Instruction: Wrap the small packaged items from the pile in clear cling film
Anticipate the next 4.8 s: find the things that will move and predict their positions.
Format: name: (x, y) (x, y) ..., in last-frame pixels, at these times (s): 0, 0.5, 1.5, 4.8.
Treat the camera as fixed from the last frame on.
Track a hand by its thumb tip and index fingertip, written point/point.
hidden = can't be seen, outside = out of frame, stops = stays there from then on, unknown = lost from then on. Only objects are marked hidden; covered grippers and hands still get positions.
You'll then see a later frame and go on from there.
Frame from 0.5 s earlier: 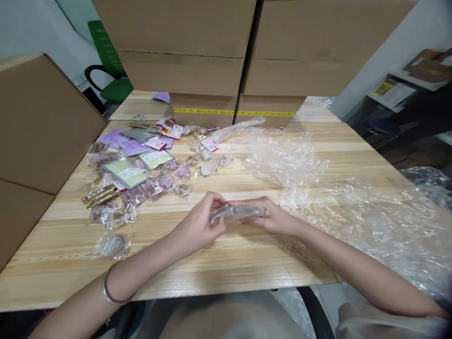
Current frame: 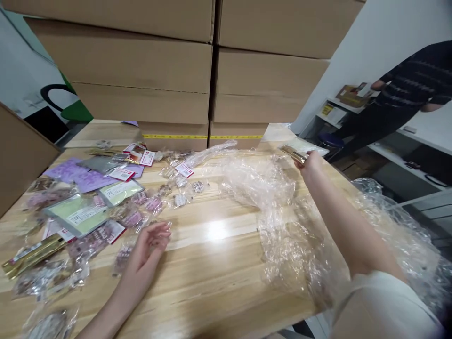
silver foil packet in film: (295, 155) (268, 144) (268, 144) hidden
large clear cling film sheet: (261, 188) (261, 188) (191, 239) (191, 224)
left hand: (165, 237)/(164, 225) (172, 239)/(172, 227) (158, 240)/(164, 241) (131, 194)/(107, 161)
right hand: (300, 138)/(289, 143) (265, 144)/(264, 149) unknown

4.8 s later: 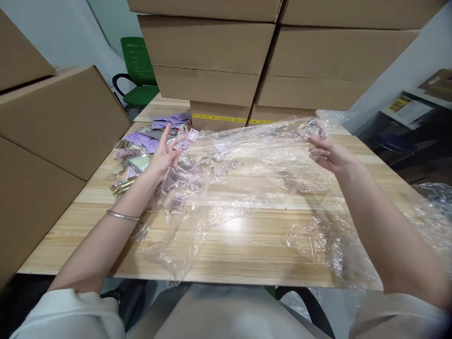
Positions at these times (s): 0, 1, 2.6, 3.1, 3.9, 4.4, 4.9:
pale green and silver sachets: (140, 163) (140, 163) (172, 153) (171, 143) (169, 111) (241, 206) (242, 202)
large clear cling film sheet: (230, 184) (232, 200) (219, 214) stops
left hand: (187, 152)/(172, 126) (241, 255)/(251, 236) (167, 151)/(163, 151) unknown

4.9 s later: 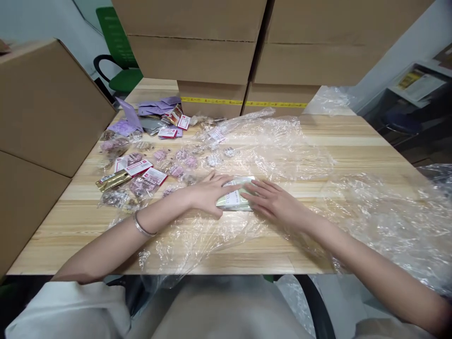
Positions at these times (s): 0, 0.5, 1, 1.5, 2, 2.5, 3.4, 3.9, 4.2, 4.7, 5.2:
pale green and silver sachets: (236, 194) (232, 193) (235, 192) (237, 192) (239, 187) (235, 200) (235, 197) (233, 196) (239, 193) (241, 177) (244, 184)
large clear cling film sheet: (222, 212) (224, 209) (238, 183) (246, 178) (247, 178) (241, 189) (239, 190) (237, 192) (240, 191) (242, 180) (253, 185)
left hand: (220, 215)/(242, 187) (216, 272)/(223, 218) (207, 181)/(212, 182) (220, 182)/(227, 179) (210, 199)/(229, 187) (217, 194)/(201, 204) (207, 204)/(224, 187) (209, 191)/(210, 177) (218, 205)/(224, 189) (227, 183)/(228, 161) (246, 203)/(248, 186)
right hand: (255, 209)/(240, 195) (244, 209)/(239, 212) (253, 189)/(262, 201) (251, 207)/(240, 196) (260, 200)/(243, 190) (262, 195)/(258, 200) (259, 203)/(243, 191) (265, 189)/(268, 184) (267, 200)/(257, 179) (268, 175)/(267, 169) (284, 185)/(294, 176)

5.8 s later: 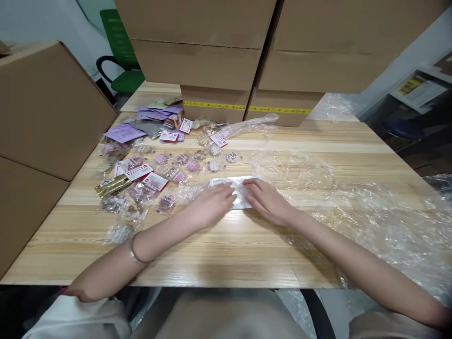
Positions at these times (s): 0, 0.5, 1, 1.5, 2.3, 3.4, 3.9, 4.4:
pale green and silver sachets: (237, 193) (232, 192) (235, 190) (236, 189) (237, 188) (251, 185) (238, 188) (239, 191)
large clear cling film sheet: (234, 193) (223, 192) (235, 190) (236, 189) (237, 188) (251, 185) (238, 188) (239, 191)
crumpled bunch of cling film: hidden hidden hidden (342, 115) (342, 115) (342, 115) (337, 125) (288, 141)
left hand: (233, 204)/(239, 198) (197, 189)/(196, 182) (225, 200)/(239, 188) (231, 187)/(234, 192) (226, 198)/(237, 184) (253, 190)/(254, 177) (242, 186)/(240, 179) (246, 188)/(242, 181)
right hand: (245, 197)/(240, 191) (246, 188)/(244, 187) (251, 198)/(247, 185) (239, 189)/(245, 186) (250, 213)/(235, 186) (278, 192)/(263, 185) (305, 125)/(319, 116) (260, 153)/(257, 153)

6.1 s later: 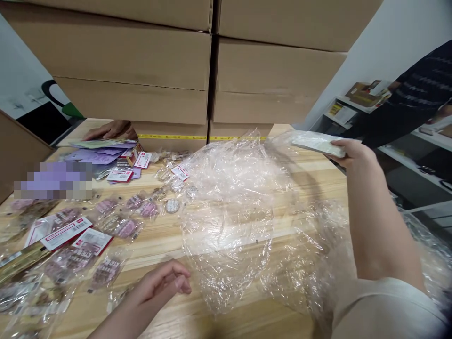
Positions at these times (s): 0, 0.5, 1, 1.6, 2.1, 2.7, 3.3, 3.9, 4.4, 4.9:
pale green and silver sachets: (316, 143) (281, 140) (281, 140) (281, 140) hidden hidden hidden hidden hidden hidden
large clear cling film sheet: (316, 143) (281, 140) (281, 140) (281, 140) hidden hidden hidden hidden hidden hidden
small clear cling film sheet: (227, 252) (227, 252) (227, 252) (203, 285) outside (172, 309) (167, 309) (157, 301) (181, 333) outside
red and white labelled snack packet: (85, 249) (85, 249) (85, 249) (85, 249) (85, 249) (85, 249) (85, 249) (85, 249) (187, 261) (196, 274)
left hand: (181, 276)/(189, 281) (184, 278)/(190, 289) (184, 281)/(189, 293) (131, 242)/(166, 245) (168, 265)/(164, 265) (165, 257)/(159, 262) (167, 253)/(163, 257) (167, 253)/(167, 248) (162, 261)/(155, 237) (189, 292)/(202, 271)

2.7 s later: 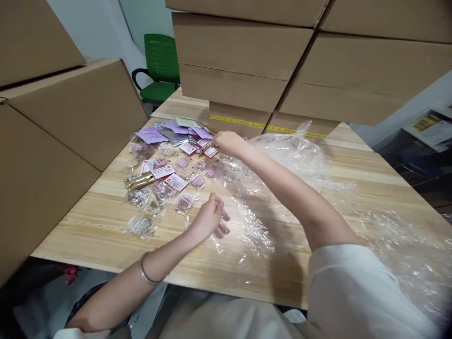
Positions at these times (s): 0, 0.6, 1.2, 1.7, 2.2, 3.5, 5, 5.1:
small clear cling film sheet: (240, 231) (240, 231) (231, 225) (251, 244) (247, 246) (245, 220) stops
red and white labelled snack packet: (173, 185) (173, 185) (173, 185) (246, 209) (246, 225) (244, 223) (245, 227) (245, 227)
left hand: (227, 203)/(222, 206) (226, 203)/(222, 205) (224, 204)/(223, 202) (224, 207)/(218, 190) (243, 233)/(254, 223) (236, 240)/(248, 229) (242, 237)/(250, 218) (241, 243)/(249, 219)
right hand: (217, 147)/(215, 149) (202, 164)/(202, 154) (168, 177)/(164, 171) (244, 218)/(240, 203) (266, 251)/(265, 227) (258, 214)/(263, 223) (255, 224)/(252, 220) (251, 231)/(249, 218)

